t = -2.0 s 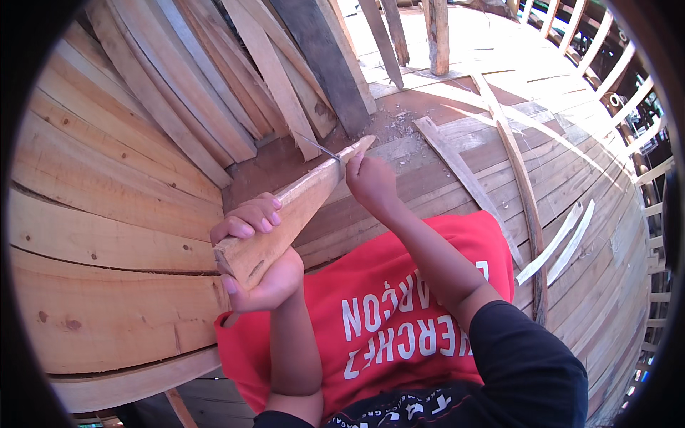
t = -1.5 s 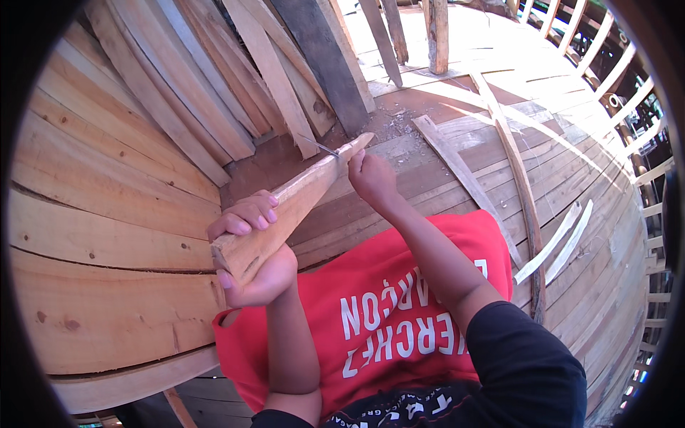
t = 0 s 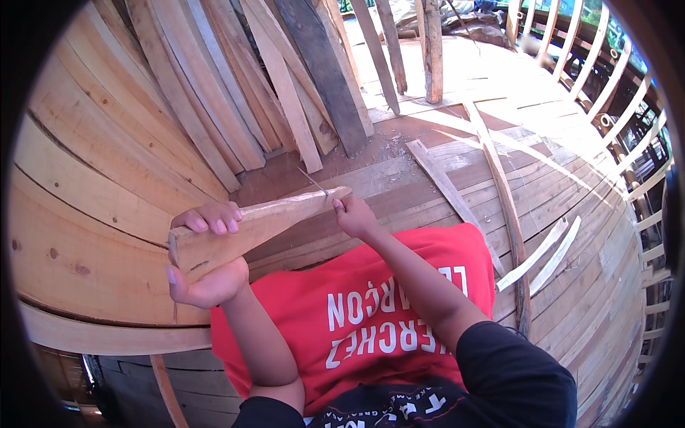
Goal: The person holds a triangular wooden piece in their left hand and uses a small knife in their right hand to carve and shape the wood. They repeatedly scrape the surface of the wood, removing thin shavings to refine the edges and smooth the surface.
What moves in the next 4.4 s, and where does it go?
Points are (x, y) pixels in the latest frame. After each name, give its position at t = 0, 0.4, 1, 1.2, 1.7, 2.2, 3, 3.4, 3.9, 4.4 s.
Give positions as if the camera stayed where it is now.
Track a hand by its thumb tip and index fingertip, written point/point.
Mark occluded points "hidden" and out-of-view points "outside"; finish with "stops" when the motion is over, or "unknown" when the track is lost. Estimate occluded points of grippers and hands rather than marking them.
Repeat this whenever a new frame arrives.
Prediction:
triangular wooden piece: (248, 230) (241, 230) (246, 232) (235, 242) (230, 243) (239, 240) (259, 238) (256, 240) (258, 238) (246, 249)
small knife: (326, 195) (306, 200) (317, 196) (296, 204) (318, 198) (334, 196) (335, 202) (315, 207) (343, 203) (302, 221)
left hand: (166, 274)/(195, 228) (160, 271)/(184, 227) (169, 281)/(194, 227) (173, 289)/(196, 234) (180, 279)/(207, 226) (181, 287)/(217, 236) (165, 269)/(184, 250) (160, 270)/(184, 264) (159, 265)/(181, 260) (162, 274)/(185, 270)
right hand: (326, 201)/(333, 215) (310, 205)/(320, 219) (322, 200)/(329, 217) (306, 207)/(316, 223) (326, 201)/(334, 213) (333, 200)/(343, 215) (338, 203)/(345, 217) (335, 205)/(340, 227) (351, 202)/(354, 215) (324, 210)/(330, 226)

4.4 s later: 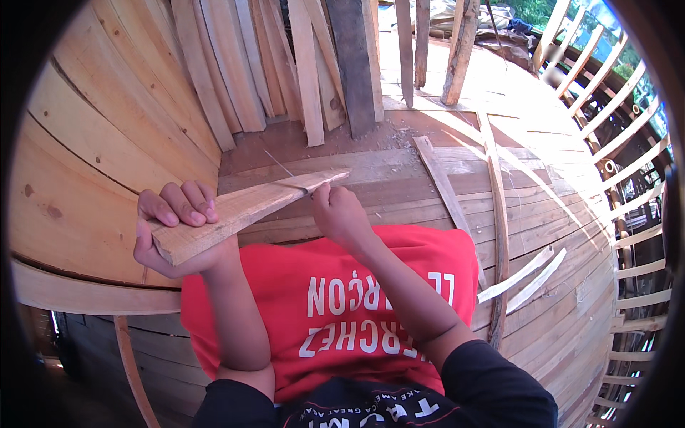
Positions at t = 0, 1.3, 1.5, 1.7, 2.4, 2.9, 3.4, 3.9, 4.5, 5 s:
triangular wooden piece: (248, 208) (240, 197) (233, 201) (243, 197) (238, 202) (239, 199) (232, 206) (242, 196) (237, 197) (242, 189)
small knife: (305, 188) (341, 176) (311, 179) (349, 174) (344, 177) (347, 176) (332, 180) (357, 178) (324, 179) (345, 180)
left hand: (142, 219)/(170, 220) (137, 208)/(161, 209) (137, 214)/(160, 215) (142, 207)/(164, 209) (144, 209)/(170, 210) (141, 209)/(168, 209) (142, 213)/(170, 212) (139, 201)/(167, 204) (135, 205)/(161, 210) (130, 202)/(158, 206)
right hand: (331, 182)/(332, 201) (350, 176)/(349, 194) (328, 178)/(330, 197) (356, 173)/(355, 190) (353, 174)/(353, 191) (353, 174)/(354, 191) (346, 174)/(350, 188) (363, 176)/(363, 189) (342, 173)/(344, 190) (353, 177)/(355, 195)

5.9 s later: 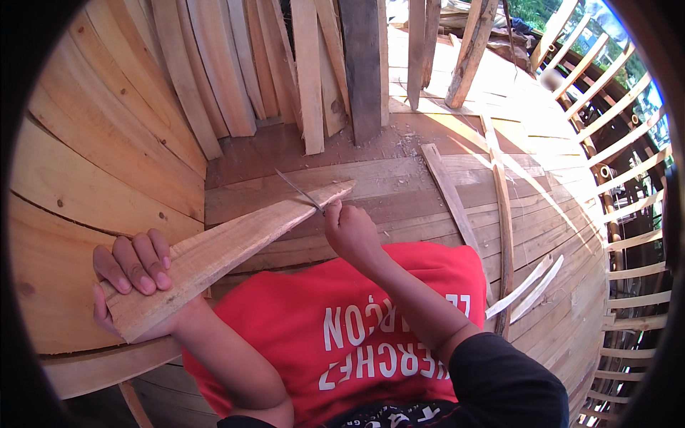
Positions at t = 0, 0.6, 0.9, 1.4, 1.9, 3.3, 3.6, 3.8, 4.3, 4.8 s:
triangular wooden piece: (233, 245) (215, 255) (216, 255) (225, 263) (218, 263) (227, 252) (227, 252) (228, 251) (228, 249) (227, 242)
small knife: (319, 208) (334, 201) (339, 196) (352, 191) (346, 188) (342, 186) (344, 189) (349, 195) (361, 185) (352, 185)
right hand: (337, 201)/(341, 223) (347, 199)/(350, 218) (353, 195)/(355, 214) (363, 191)/(365, 208) (361, 188)/(365, 203) (345, 184)/(361, 206) (345, 185)/(360, 207) (346, 185)/(361, 207) (363, 179)/(374, 203) (348, 182)/(364, 205)

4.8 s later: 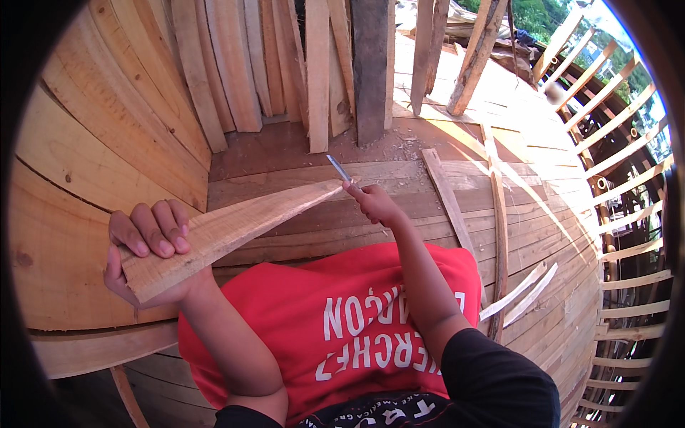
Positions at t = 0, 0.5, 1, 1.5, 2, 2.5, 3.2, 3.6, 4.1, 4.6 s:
triangular wooden piece: (238, 225) (242, 224) (241, 221) (243, 223) (249, 225) (254, 232) (266, 231) (279, 234) (288, 246) (282, 245)
small knife: (352, 184) (355, 187) (374, 186) (389, 164) (353, 188) (328, 195) (338, 188) (354, 187) (348, 187) (314, 196)
left hand: (109, 249)/(139, 251) (110, 249)/(140, 252) (109, 247)/(137, 249) (110, 248)/(139, 250) (113, 252)/(146, 254) (113, 256)/(149, 257) (122, 261)/(159, 262) (126, 262)/(167, 263) (132, 275)/(175, 272) (130, 271)/(171, 269)
right hand: (349, 181)/(363, 204) (355, 179)/(365, 202) (382, 180)/(389, 203) (387, 170)/(386, 155) (354, 186)/(357, 206) (351, 191)/(352, 210) (358, 187)/(355, 205) (355, 185)/(355, 204) (353, 193)/(360, 207) (346, 188)/(342, 210)

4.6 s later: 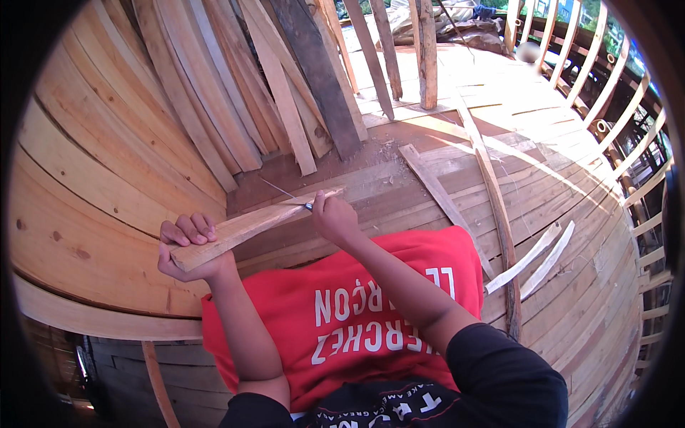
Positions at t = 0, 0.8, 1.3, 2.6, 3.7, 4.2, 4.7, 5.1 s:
triangular wooden piece: (253, 225) (258, 217) (265, 216) (253, 212) (220, 218) (222, 218) (230, 214) (220, 216)
small knife: (304, 204) (322, 194) (340, 198) (346, 193) (356, 196) (334, 201) (343, 195) (336, 199)
left hand: (160, 243)/(184, 242) (158, 242)/(180, 242) (159, 240)/(180, 240) (152, 234)/(171, 234) stops
right hand: (327, 192)/(332, 212) (342, 190)/(342, 206) (351, 193)/(350, 209) (348, 190)/(351, 203) (360, 191)/(366, 205) (345, 198)/(353, 206) (348, 195)/(356, 203) (343, 192)/(350, 208)

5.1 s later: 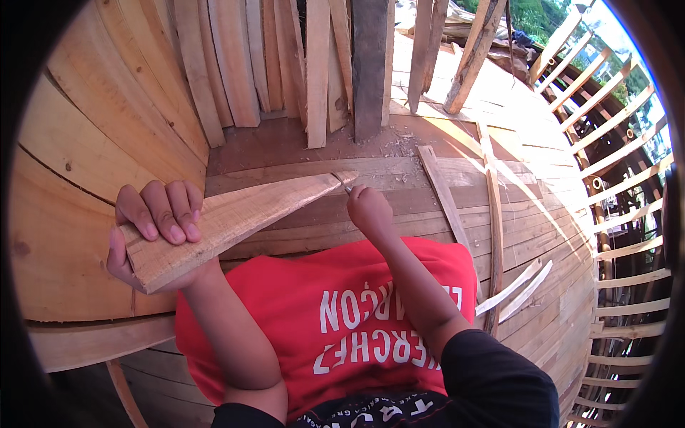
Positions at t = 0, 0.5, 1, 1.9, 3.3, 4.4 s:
triangular wooden piece: (239, 214) (237, 214) (233, 214) (233, 210) (281, 209) (270, 215)
small knife: (347, 188) (355, 187) (349, 188) (359, 184) (336, 185) (361, 192)

